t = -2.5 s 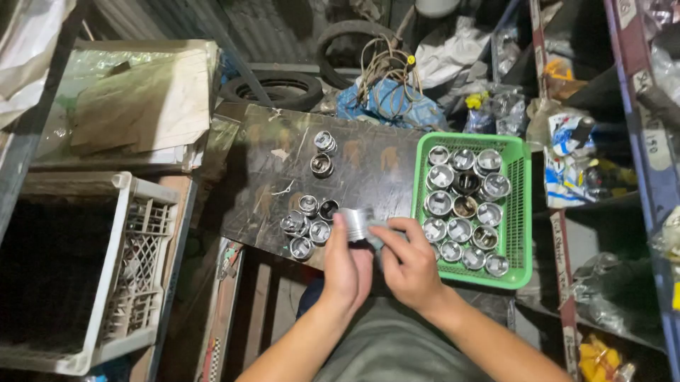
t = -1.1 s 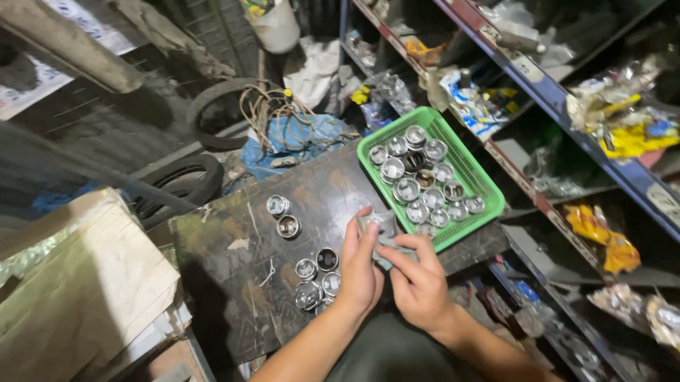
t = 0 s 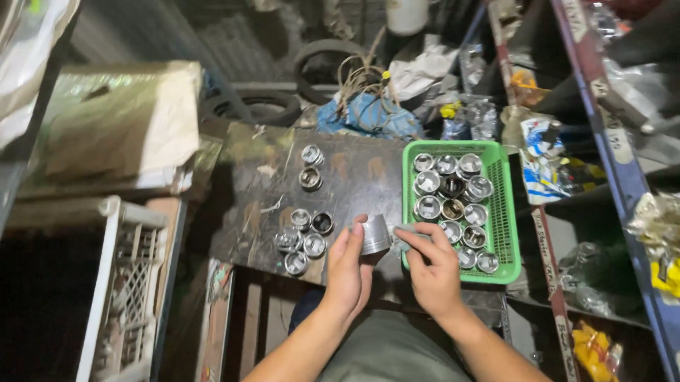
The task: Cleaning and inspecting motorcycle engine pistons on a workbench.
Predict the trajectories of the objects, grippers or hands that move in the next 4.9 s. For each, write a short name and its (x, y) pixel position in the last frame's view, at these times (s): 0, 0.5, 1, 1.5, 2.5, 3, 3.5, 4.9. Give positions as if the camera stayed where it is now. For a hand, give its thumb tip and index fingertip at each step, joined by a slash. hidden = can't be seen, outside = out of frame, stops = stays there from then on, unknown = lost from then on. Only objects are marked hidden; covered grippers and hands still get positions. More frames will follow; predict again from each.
shiny silver piston: (373, 235) (371, 244) (372, 199) (370, 205) (395, 238) (390, 247) (356, 222) (374, 227)
grey piece of sandpaper: (402, 240) (399, 241) (370, 207) (384, 198) (411, 247) (407, 253) (366, 220) (390, 222)
left hand: (355, 230)/(369, 217) (351, 235)/(366, 222) (357, 194)/(376, 183) (359, 192)/(382, 184) (383, 232)/(397, 216) (361, 235)/(384, 229) (338, 201)/(354, 208) (357, 205)/(374, 207)
right hand: (411, 253)/(397, 233) (406, 253)/(393, 233) (372, 225)/(362, 201) (382, 214)/(381, 189) (421, 263)/(404, 242) (415, 273)/(399, 251) (372, 236)/(361, 212) (395, 237)/(384, 215)

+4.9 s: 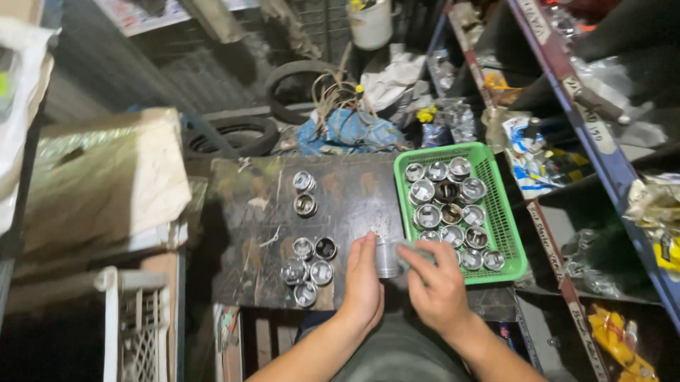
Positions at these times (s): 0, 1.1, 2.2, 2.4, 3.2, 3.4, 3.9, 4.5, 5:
shiny silver piston: (387, 259) (379, 255) (380, 250) (380, 250) (386, 278) (384, 280) (370, 257) (361, 255) (392, 264)
grey piece of sandpaper: (406, 255) (392, 249) (396, 251) (392, 256) (406, 277) (403, 276) (389, 259) (381, 261) (416, 268)
left hand: (367, 240)/(382, 237) (363, 243)/(370, 235) (367, 231)/(376, 226) (365, 231)/(375, 230) (368, 267)/(386, 260) (366, 268)/(384, 262) (361, 230)/(370, 242) (358, 226)/(368, 234) (382, 236)/(389, 244)
right hand: (413, 269)/(399, 249) (400, 263)/(386, 243) (397, 265)/(386, 241) (397, 279)/(382, 253) (419, 294)/(399, 275) (416, 291)/(396, 274) (398, 272)/(381, 251) (388, 277)/(372, 252) (426, 283)/(408, 262)

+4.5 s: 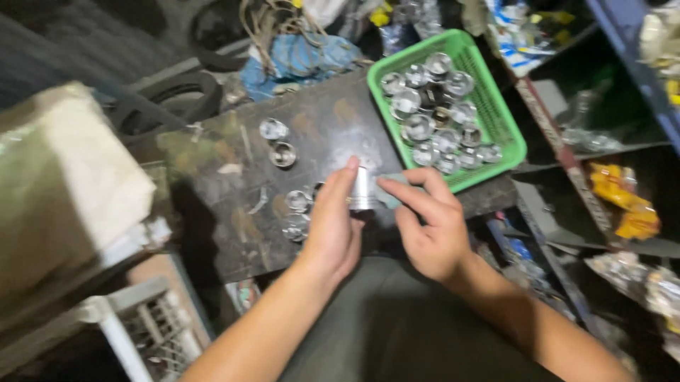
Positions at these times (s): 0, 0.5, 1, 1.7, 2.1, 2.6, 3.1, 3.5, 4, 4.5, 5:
shiny silver piston: (364, 189) (402, 190) (416, 184) (352, 183) (350, 176) (406, 181) (413, 181) (360, 180) (343, 179) (364, 186) (372, 217)
grey piece of sandpaper: (390, 189) (429, 186) (441, 180) (370, 178) (362, 189) (419, 187) (434, 164) (388, 159) (376, 166) (369, 195) (389, 206)
left hand: (354, 157)/(365, 163) (385, 162)/(393, 168) (390, 163)/(406, 168) (331, 164)/(344, 159) (346, 166)/(362, 164) (399, 167)/(404, 160) (398, 167)/(397, 160) (338, 171)/(354, 155) (328, 159)/(348, 156) (347, 165)/(358, 165) (342, 204)/(354, 198)
right hand: (400, 204)/(378, 183) (442, 199)/(419, 182) (451, 190)/(428, 181) (389, 199)/(363, 177) (379, 213)/(356, 189) (438, 200)/(410, 184) (447, 172)/(425, 164) (397, 160)/(374, 154) (387, 175)/(363, 162) (382, 204)/(359, 193) (393, 213)/(370, 211)

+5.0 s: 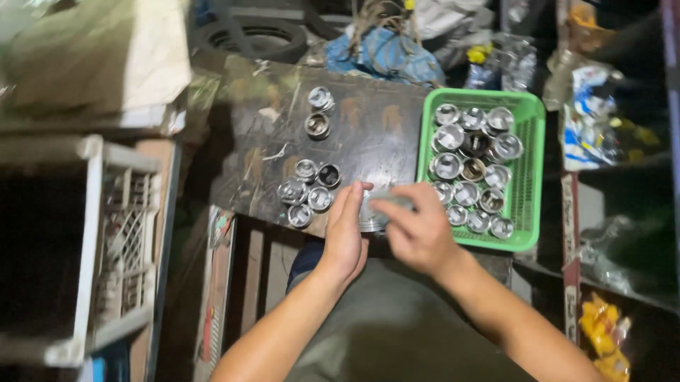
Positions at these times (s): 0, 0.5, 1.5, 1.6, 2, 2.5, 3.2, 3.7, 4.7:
shiny silver piston: (372, 211) (353, 204) (350, 170) (358, 170) (365, 179) (371, 202) (361, 177) (367, 171) (407, 232)
grey piece of sandpaper: (391, 206) (389, 189) (371, 181) (385, 175) (382, 200) (390, 220) (381, 175) (391, 177) (446, 230)
left hand: (350, 185)/(364, 186) (332, 178)/(356, 179) (338, 132)/(362, 150) (346, 144)/(368, 152) (347, 158)/(371, 155) (350, 193)/(371, 189) (350, 160)/(363, 158) (357, 152)/(372, 155) (390, 212)/(408, 211)
right hand: (392, 215)/(371, 201) (400, 195)/(380, 184) (379, 195)/(364, 173) (387, 189)/(377, 165) (390, 210)/(372, 194) (401, 235)/(381, 217) (390, 186)/(375, 167) (392, 189)/(383, 167) (451, 239)/(437, 223)

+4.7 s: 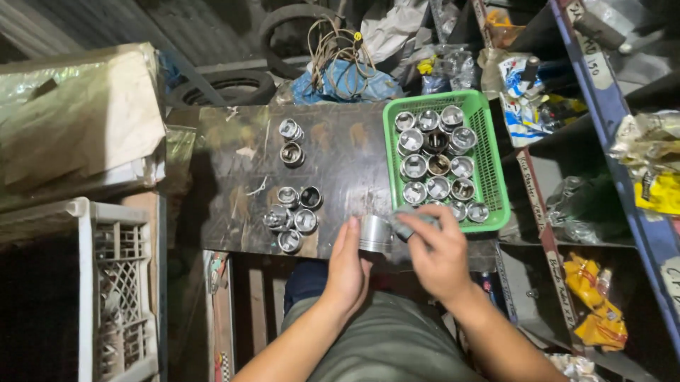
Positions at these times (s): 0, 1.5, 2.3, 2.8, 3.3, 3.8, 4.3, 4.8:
shiny silver piston: (375, 233) (354, 164) (370, 189) (379, 196) (352, 167) (378, 178) (380, 204) (361, 218)
grey piece of sandpaper: (407, 223) (346, 166) (395, 186) (396, 195) (368, 169) (357, 184) (403, 210) (386, 217)
left hand: (355, 217)/(373, 214) (344, 153)/(360, 157) (353, 179)/(372, 177) (361, 185)/(380, 179) (343, 152)/(361, 153) (365, 161)/(385, 166) (366, 190)/(383, 189) (344, 206)/(366, 207)
right hand: (414, 231)/(397, 218) (350, 182)/(344, 160) (406, 198)/(397, 178) (410, 212)/(396, 192) (371, 185)/(369, 163) (367, 201)/(356, 177) (413, 223)/(400, 201) (392, 229)/(380, 213)

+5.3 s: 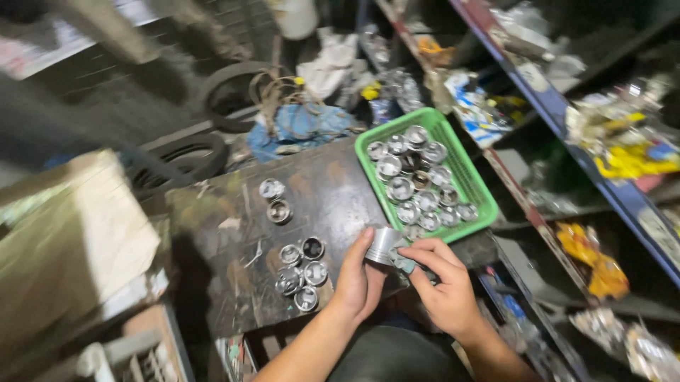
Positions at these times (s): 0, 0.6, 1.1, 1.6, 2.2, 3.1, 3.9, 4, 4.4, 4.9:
shiny silver piston: (385, 246) (389, 256) (402, 256) (422, 215) (419, 171) stops
grey piece of sandpaper: (405, 258) (430, 251) (437, 250) hidden hidden (324, 251) (377, 230) (380, 217) (373, 221) (383, 258)
dark carbon-stained piston: (312, 248) (312, 248) (312, 248) (312, 248) (312, 248) (300, 249) (349, 223) (359, 224) (372, 239) (379, 264)
left hand: (366, 233)/(385, 231) (371, 241)/(389, 237) (389, 249)/(406, 242) (427, 223)/(418, 202) (415, 172)/(406, 171) (288, 245)/(286, 241) (343, 208)/(343, 208) (350, 205)/(354, 206) (354, 222)/(367, 226) (356, 247)/(373, 250)
right hand: (410, 272)/(399, 253) (434, 266)/(420, 243) (449, 253)/(432, 245) (434, 222)/(438, 222) (430, 174)/(430, 165) (318, 250)/(321, 240) (380, 206)/(377, 200) (377, 215)/(377, 199) (379, 216)/(363, 208) (390, 256)/(372, 236)

